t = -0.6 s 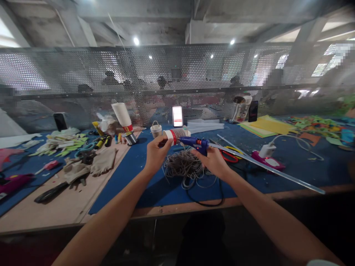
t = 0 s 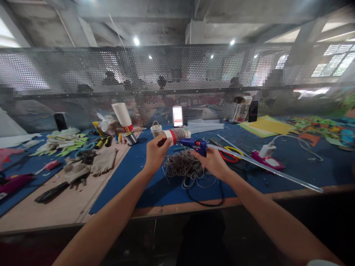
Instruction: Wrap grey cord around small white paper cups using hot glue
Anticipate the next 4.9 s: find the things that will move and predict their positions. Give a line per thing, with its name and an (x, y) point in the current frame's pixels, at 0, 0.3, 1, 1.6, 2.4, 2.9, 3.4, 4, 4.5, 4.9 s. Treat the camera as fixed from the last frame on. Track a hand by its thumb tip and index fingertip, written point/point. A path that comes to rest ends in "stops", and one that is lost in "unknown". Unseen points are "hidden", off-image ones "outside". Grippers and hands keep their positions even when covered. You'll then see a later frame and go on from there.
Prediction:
white paper cup with red band and cord wrapping: (176, 136) (176, 136) (177, 138) (178, 139) (178, 138) (179, 141) (183, 145) (185, 148) (187, 150) (187, 151)
blue hot glue gun: (196, 146) (196, 146) (204, 140) (217, 143) (216, 147) hidden hidden hidden hidden hidden
left hand: (171, 139)/(172, 140) (171, 139)/(172, 141) (170, 138)/(172, 140) (173, 140)/(174, 141) (174, 140)/(174, 142) (177, 143)/(177, 144) (180, 146)/(180, 147) (180, 146)/(180, 150) stops
right hand: (193, 152)/(197, 158) (192, 153)/(195, 156) (200, 147)/(204, 155) (213, 147)/(219, 157) (186, 150)/(186, 146) (188, 140)/(188, 141) (187, 137)/(186, 137) (187, 137)/(188, 136) (188, 136)/(189, 138) (188, 138)/(189, 139)

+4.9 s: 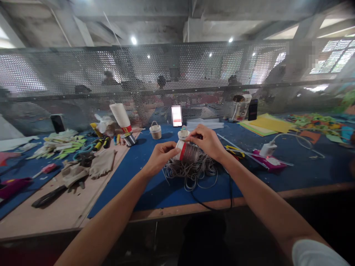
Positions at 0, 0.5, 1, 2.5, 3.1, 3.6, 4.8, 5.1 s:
white paper cup with red band and cord wrapping: (187, 151) (187, 152) (187, 152) (189, 155) (189, 156) (189, 155) (183, 143) (183, 142)
left hand: (181, 149)/(180, 154) (180, 150)/(179, 154) (181, 150)/(179, 155) (181, 154)/(180, 157) (182, 154)/(182, 156) (181, 153)/(180, 155) (175, 141)/(178, 143) (173, 139)/(176, 142)
right hand: (187, 138)/(188, 140) (189, 137)/(190, 139) (190, 138)/(192, 139) (189, 141)/(191, 143) (187, 144)/(189, 145) (191, 138)/(193, 140) (192, 141)/(191, 137) (191, 149)/(189, 134)

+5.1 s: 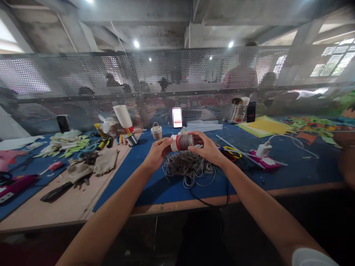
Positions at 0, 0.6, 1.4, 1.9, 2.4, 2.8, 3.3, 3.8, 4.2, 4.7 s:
blue hot glue gun: hidden hidden hidden hidden hidden (211, 150) (211, 150) (211, 152) (213, 150) (213, 132)
right hand: (190, 148)/(188, 134) (190, 148)/(190, 134) (194, 144)/(189, 136) (199, 136)/(195, 135) (200, 135)/(192, 140) (214, 146)/(212, 146) (228, 153)/(229, 155) (214, 151)/(222, 157) (217, 149)/(224, 157) (218, 133)/(216, 137)

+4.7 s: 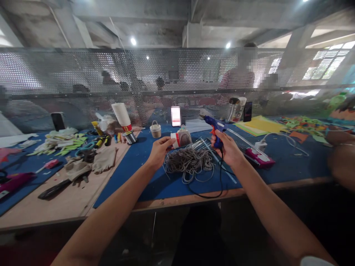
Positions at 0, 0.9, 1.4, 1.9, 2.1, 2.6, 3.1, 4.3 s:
blue hot glue gun: (215, 127) (204, 136) (199, 141) stops
right hand: (216, 131)/(215, 135) (197, 145)/(197, 149) (194, 150)/(196, 150) stops

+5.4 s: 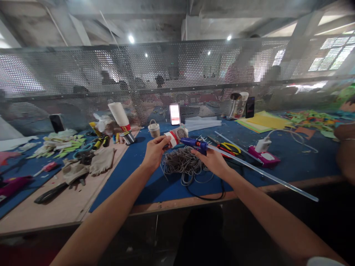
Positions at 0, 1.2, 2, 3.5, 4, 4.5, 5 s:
white paper cup with red band and cord wrapping: (176, 137) (177, 138) (179, 138) (182, 143) (184, 145) (185, 146) (186, 148)
blue hot glue gun: (196, 145) (204, 138) (212, 144) hidden hidden hidden hidden
left hand: (172, 137)/(171, 140) (173, 139)/(173, 140) (173, 139)/(172, 139) (176, 142)/(176, 144) (178, 144)/(178, 146) (179, 145)/(179, 148) (180, 147)/(179, 150)
right hand: (193, 151)/(196, 149) (199, 145)/(203, 149) (211, 146)/(219, 150) (185, 130)/(185, 130) (185, 125)/(185, 126) stops

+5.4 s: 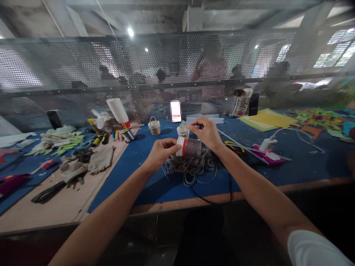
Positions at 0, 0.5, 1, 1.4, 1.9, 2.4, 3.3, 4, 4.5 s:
white paper cup with red band and cord wrapping: (189, 147) (188, 147) (186, 143) (182, 137) (180, 138) (178, 137) (182, 144) (180, 147) (174, 140)
left hand: (182, 147)/(181, 149) (182, 147)/(181, 148) (179, 143)/(179, 145) (173, 136)/(174, 137) (171, 134)/(173, 134) (170, 134)/(174, 134) (175, 140)/(173, 143) (174, 140)/(172, 145) (167, 133)/(171, 134)
right hand: (189, 126)/(190, 128) (190, 129)/(191, 131) (193, 126)/(190, 127) (196, 123)/(191, 132) (189, 130)/(189, 130) (187, 138)/(187, 124) (193, 130)/(186, 125) (190, 136)/(189, 135) (185, 140)/(186, 136)

